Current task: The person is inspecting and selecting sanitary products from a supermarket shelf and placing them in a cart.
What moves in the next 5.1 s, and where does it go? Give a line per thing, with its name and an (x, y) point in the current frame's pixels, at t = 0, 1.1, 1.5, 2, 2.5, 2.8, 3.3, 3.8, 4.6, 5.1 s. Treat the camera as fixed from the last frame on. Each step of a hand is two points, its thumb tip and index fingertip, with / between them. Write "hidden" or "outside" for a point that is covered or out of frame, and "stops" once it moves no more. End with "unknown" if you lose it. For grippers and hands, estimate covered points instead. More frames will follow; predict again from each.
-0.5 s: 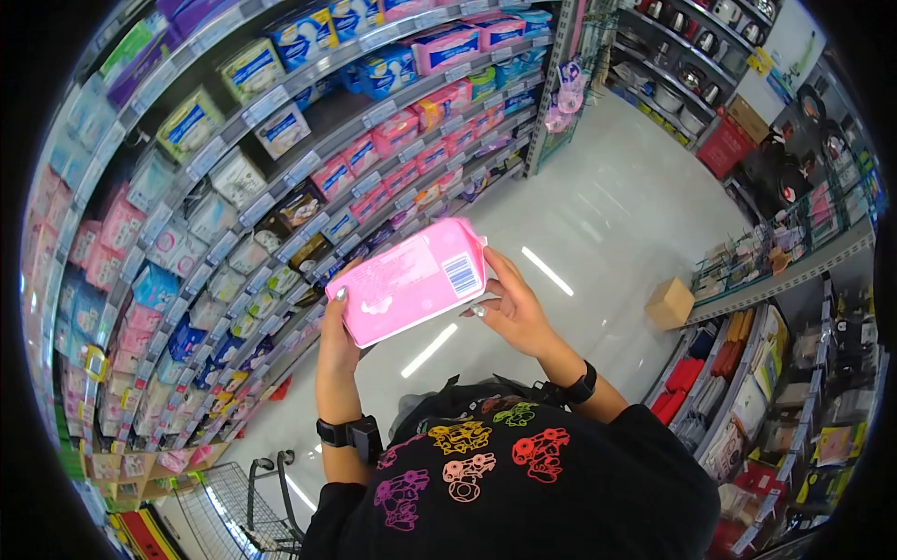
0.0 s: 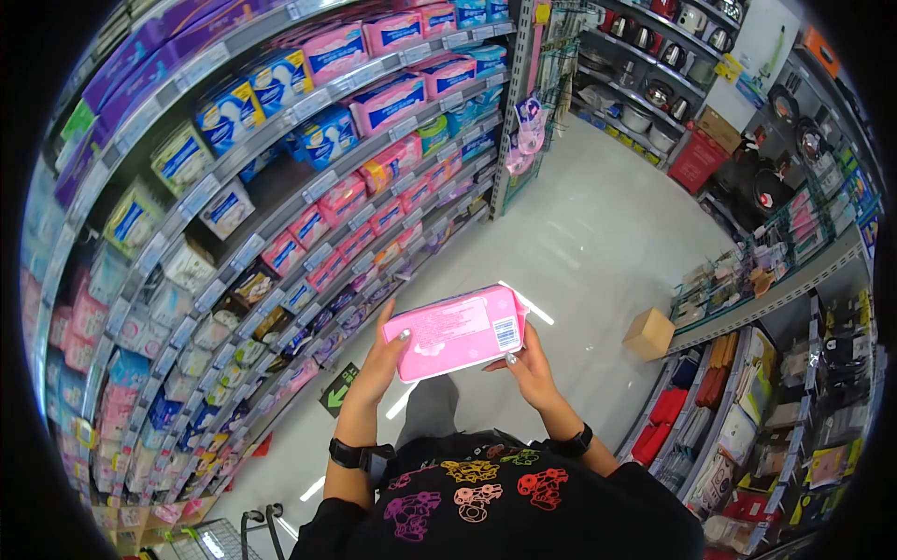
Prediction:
pink sanitary pad pack with blue label: (454, 333) (492, 131) (503, 84) (474, 54) (472, 54) (469, 55) (467, 56) (481, 56) (489, 56) (506, 56)
left hand: (404, 332)/(394, 302) (488, 120)/(463, 93) (500, 93)/(468, 71) (477, 60)/(452, 45) (471, 60)/(445, 49) (465, 60)/(441, 54) (466, 58)/(443, 52) (480, 76)/(449, 53) (482, 74)/(455, 50) (484, 65)/(474, 43)
right hand: (506, 356)/(514, 313) (513, 143)/(501, 145) (516, 103)/(515, 84) (484, 68)/(489, 47) (484, 48)/(483, 45) (481, 46)/(480, 44) (479, 45)/(478, 42) (497, 61)/(499, 47) (513, 56)/(507, 48) (526, 64)/(535, 62)

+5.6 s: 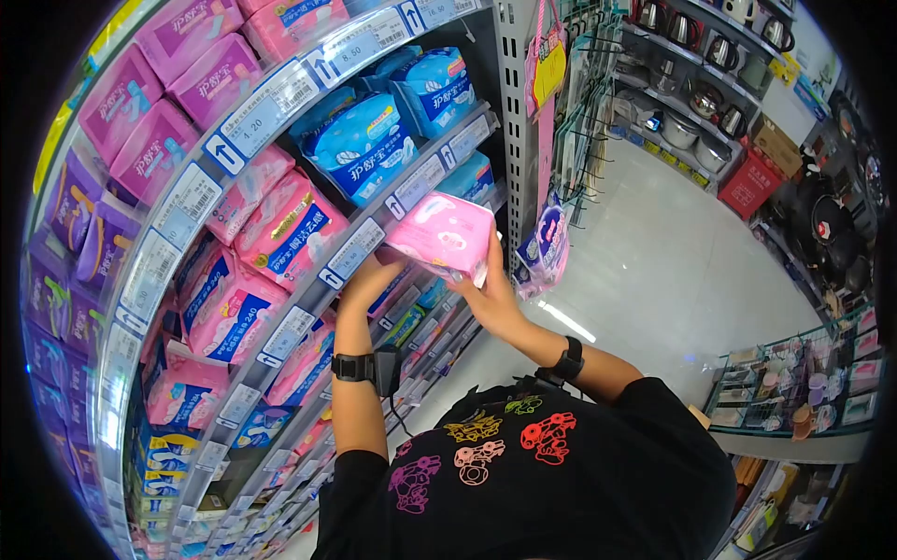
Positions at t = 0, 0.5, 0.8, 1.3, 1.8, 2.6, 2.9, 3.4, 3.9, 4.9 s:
pink sanitary pad pack with blue label: (443, 237) (404, 242) (386, 255) (381, 268) (373, 268) (373, 268) (373, 268) hidden hidden hidden
left hand: (407, 257)/(381, 228) (385, 281)/(343, 263) (384, 294)/(325, 280) (389, 298)/(332, 288) (457, 437)/(421, 421) outside outside/(264, 551) (201, 473)/(198, 465) (195, 475)/(194, 467) (199, 499)/(201, 485)
right hand: (456, 277)/(491, 223) (435, 227)/(440, 188) (414, 224)/(410, 205) (405, 219)/(409, 214) (467, 388)/(453, 381) (315, 556)/(300, 555) (232, 480)/(221, 469) (203, 423)/(204, 412) (197, 423)/(200, 415) (193, 467)/(199, 465)

